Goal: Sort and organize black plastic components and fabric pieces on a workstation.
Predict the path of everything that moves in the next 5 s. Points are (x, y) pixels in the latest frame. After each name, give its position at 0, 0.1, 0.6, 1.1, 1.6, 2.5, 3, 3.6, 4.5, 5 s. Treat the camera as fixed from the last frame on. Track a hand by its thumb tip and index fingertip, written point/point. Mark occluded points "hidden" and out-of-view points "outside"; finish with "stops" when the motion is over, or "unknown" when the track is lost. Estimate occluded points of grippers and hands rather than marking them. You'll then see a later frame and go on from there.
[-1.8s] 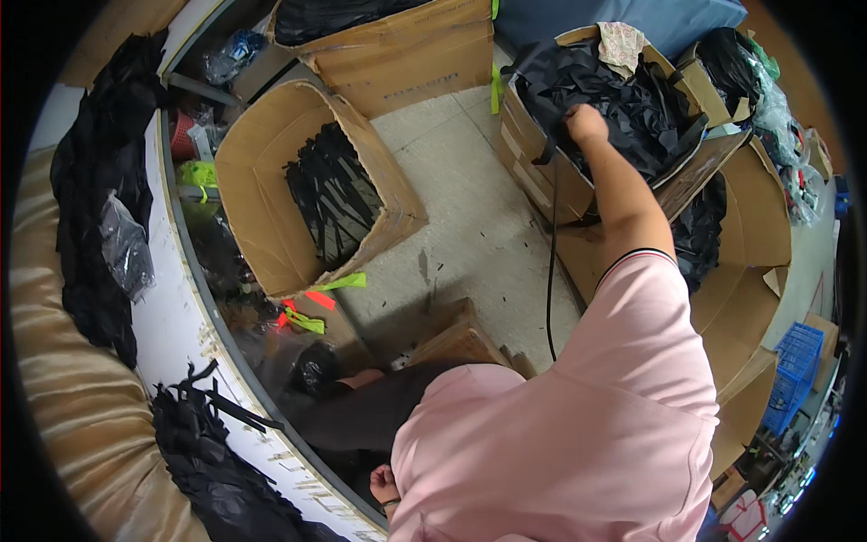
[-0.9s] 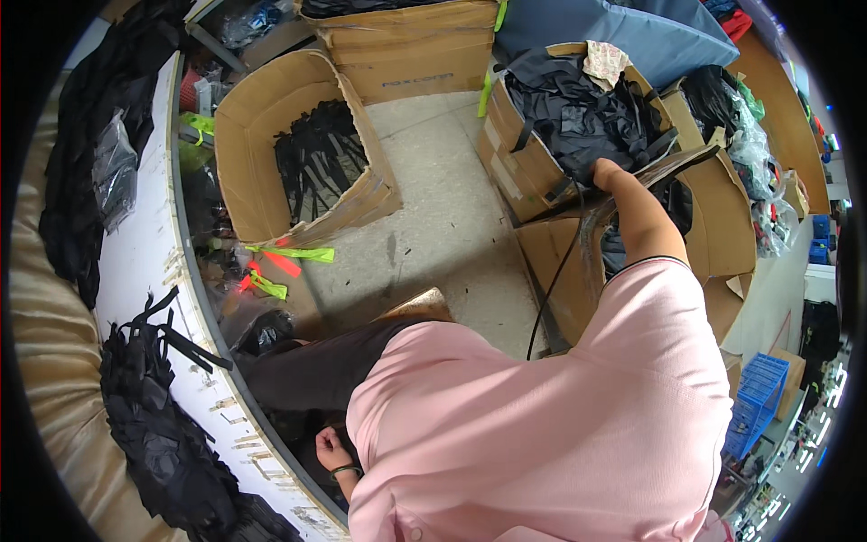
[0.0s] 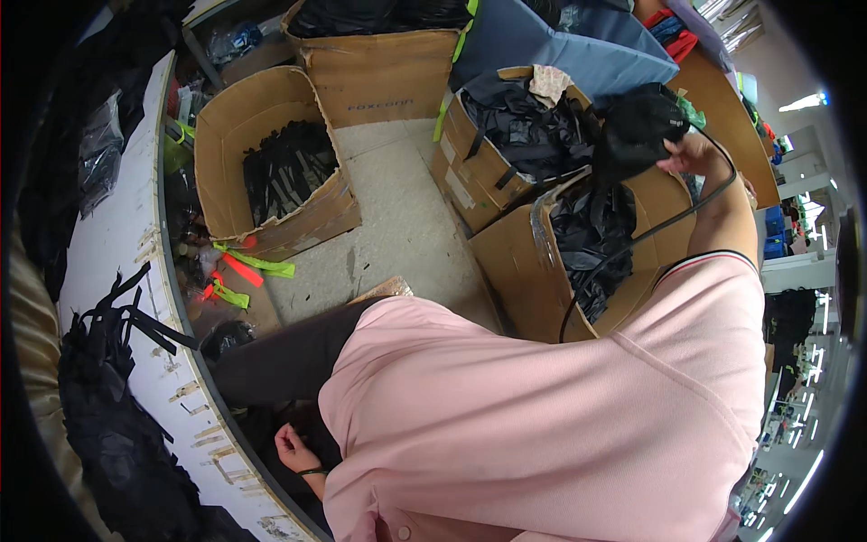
black pouch with cable: (637, 133) (642, 162) hidden hidden hidden hidden hidden hidden hidden hidden
long black fabric piece: hidden hidden hidden hidden hidden (151, 515) (196, 526) outside (222, 515) outside
left hand: (292, 431)/(292, 428) (290, 429)/(291, 426) (286, 429)/(288, 428) (297, 435)/(297, 434) (301, 444)/(296, 438) (215, 499)/(177, 495) (244, 517)/(229, 513) outside outside outside
right hand: (655, 136)/(649, 137) (662, 161)/(656, 165) (557, 278)/(557, 277) (576, 186)/(578, 191) (165, 244)/(164, 245) (212, 505)/(209, 511) (169, 484)/(164, 488) (114, 441)/(116, 457) (232, 469)/(214, 482) (232, 533)/(238, 533)

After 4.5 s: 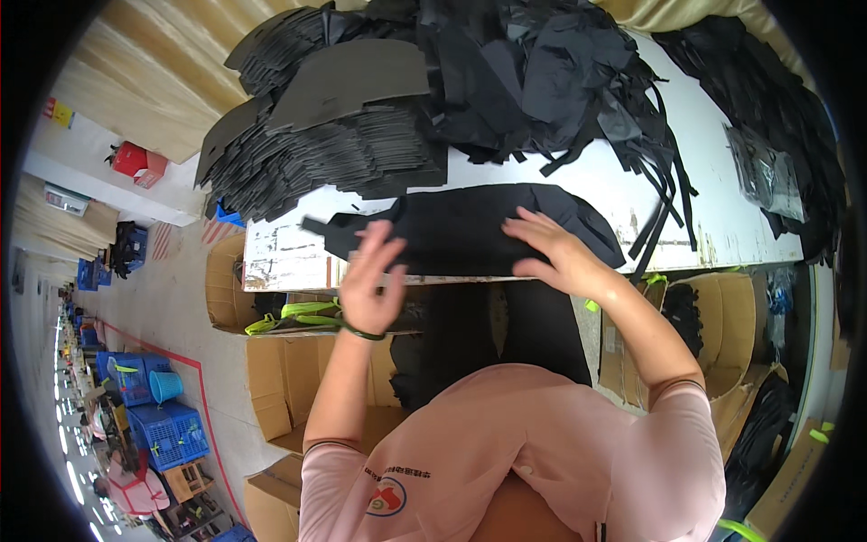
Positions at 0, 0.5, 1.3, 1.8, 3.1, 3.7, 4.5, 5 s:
long black fabric piece: (474, 230) (414, 232) stops
curved black plastic panel with strap: (352, 77) (352, 77) (526, 204) (500, 219) (541, 236) (543, 231) (545, 241) (545, 241)
long black fabric piece: hidden hidden hidden hidden hidden hidden (539, 96) (517, 160)
left hand: (399, 268)/(399, 244) (342, 135)/(327, 108) (439, 251)/(477, 217) (350, 234)/(341, 217) (524, 266)/(529, 258) (550, 342)/(555, 320) (517, 276)/(511, 224) (494, 189)/(475, 154)
right hand: (520, 276)/(507, 230) (443, 223)/(438, 229) (502, 246)/(491, 216) (550, 231)/(551, 217) (580, 242)/(589, 224) (582, 236)/(599, 219) (530, 127)/(530, 114) (535, 185)/(554, 157)

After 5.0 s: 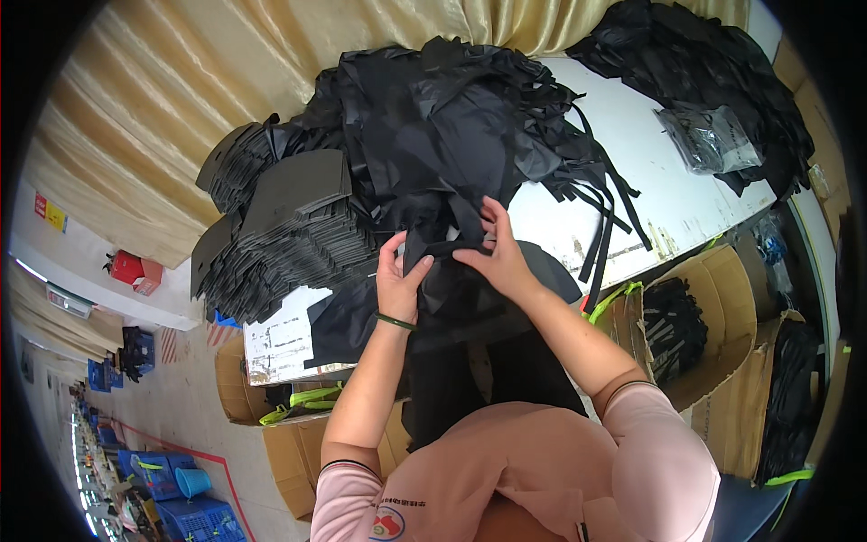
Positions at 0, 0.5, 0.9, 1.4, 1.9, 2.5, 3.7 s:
long black fabric piece: (444, 230) (429, 239) (432, 269) (385, 298) (365, 269) (375, 150) (442, 303)
left hand: (432, 261)/(410, 235) (372, 283)/(339, 238) (403, 249)/(398, 239) (357, 235)/(354, 222) (336, 218)/(312, 200) (377, 294)/(365, 287) (327, 346)/(325, 338)
right hand: (465, 248)/(477, 217) (481, 210)/(472, 198) (457, 238)/(441, 203) (480, 252)/(421, 241) (344, 201)/(347, 190) (409, 50)/(412, 69) (565, 292)/(578, 291)

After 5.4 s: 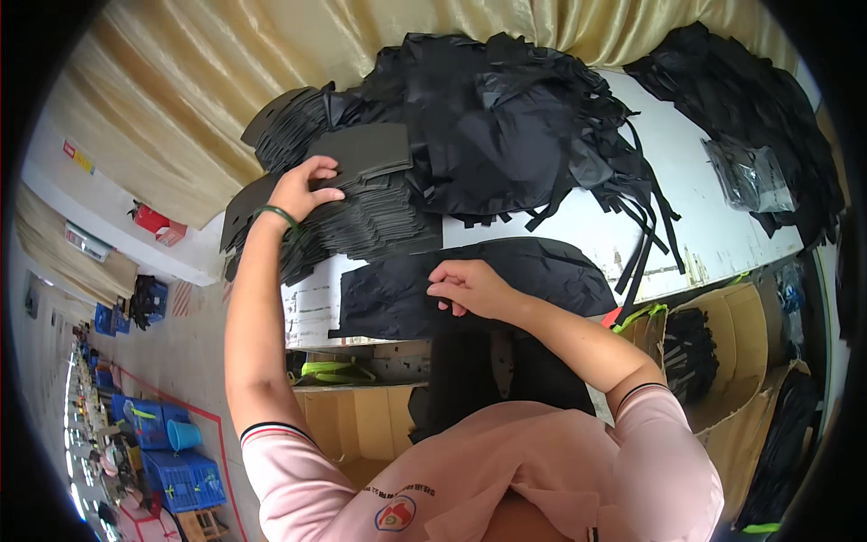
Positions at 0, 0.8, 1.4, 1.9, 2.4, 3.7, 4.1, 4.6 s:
curved black plastic panel with strap: (359, 152) (445, 191) (464, 225) (524, 286) (528, 285) (546, 280) stops
long black fabric piece: hidden hidden hidden hidden hidden (513, 157) (491, 212) (468, 241)
left hand: (338, 199)/(332, 169) (422, 266)/(423, 242) (381, 283)/(368, 232) (301, 320)/(290, 315) (517, 316)/(531, 315) (526, 360)/(537, 313) (454, 259)/(454, 245) (419, 276)/(409, 258)
right hand: (434, 290)/(434, 289) (442, 263)/(445, 259) (521, 255)/(512, 227) (567, 293)/(571, 275) (570, 286)/(571, 275) (543, 183)/(538, 180) (486, 300)/(478, 296) (575, 196)/(563, 172)

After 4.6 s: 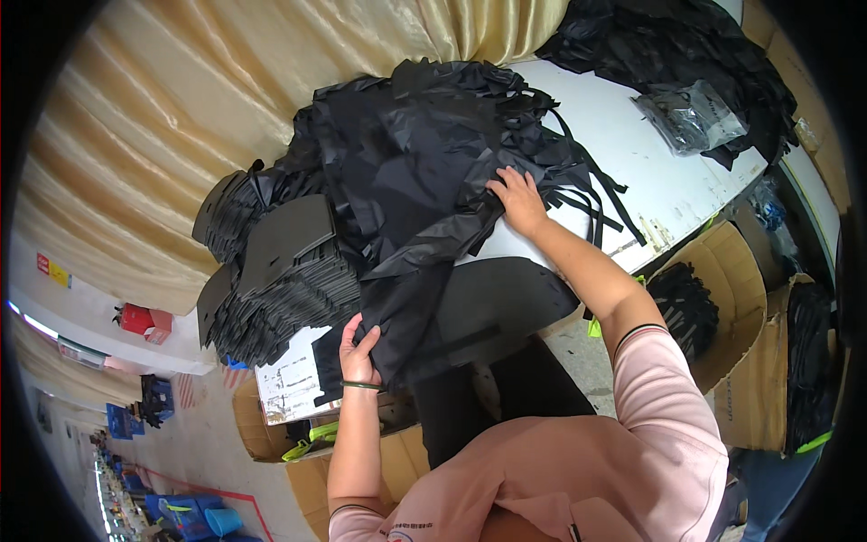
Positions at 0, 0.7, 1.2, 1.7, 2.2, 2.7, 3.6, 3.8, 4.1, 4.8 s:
long black fabric piece: (413, 285) (338, 293) (197, 416) (203, 339) (419, 310) (437, 333) (372, 348) stops
curved black plastic panel with strap: (287, 236) (287, 236) (287, 236) (287, 236) (287, 236) (287, 236) (287, 236) (286, 233) (247, 229) (398, 304)
left hand: (377, 331)/(364, 315) (411, 330)/(347, 314) (342, 334)/(290, 343) (355, 326)/(315, 339) (305, 400)/(301, 389) (346, 402)/(345, 391) (287, 281)/(260, 247) (284, 277)/(275, 256) (273, 303)/(257, 280) (352, 384)/(341, 331)
right hand: (511, 203)/(492, 184) (261, 306)/(247, 278) (116, 437)/(97, 384) (70, 341)/(72, 286) (519, 244)/(508, 221) (517, 346)/(492, 313) (377, 340)/(367, 333) (382, 336)/(378, 333) (369, 316)/(370, 315) (444, 313)/(432, 290)

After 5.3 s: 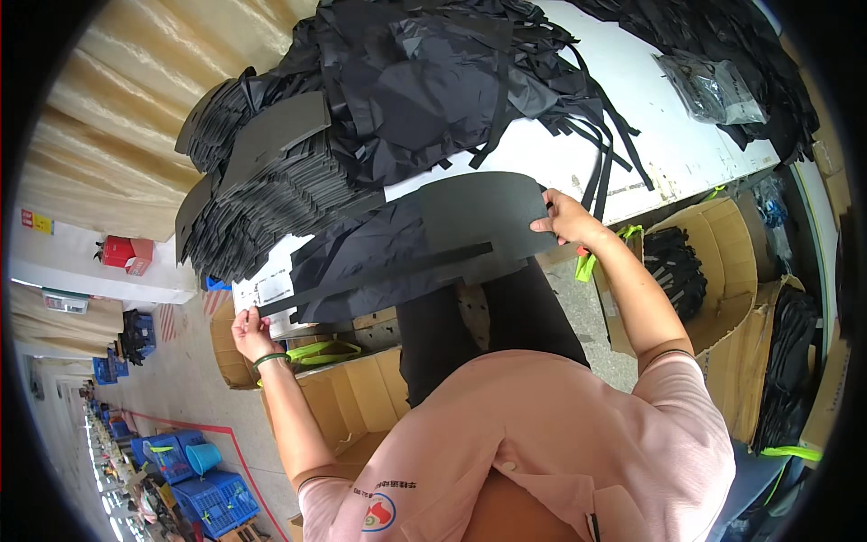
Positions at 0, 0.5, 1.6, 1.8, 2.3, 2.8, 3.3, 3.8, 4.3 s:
long black fabric piece: hidden hidden hidden hidden hidden (448, 98) (401, 100) (411, 110) (437, 239)
left hand: (255, 306)/(247, 308) (463, 266)/(493, 266) (476, 262)/(478, 254) (471, 261)/(476, 252) unknown
right hand: (531, 228)/(539, 210) (535, 220)/(535, 208) (538, 229)/(540, 205) (535, 227)/(539, 202) (540, 199)/(545, 183) (491, 67)/(496, 56) (297, 64)/(285, 59) outside (577, 229)/(573, 221)

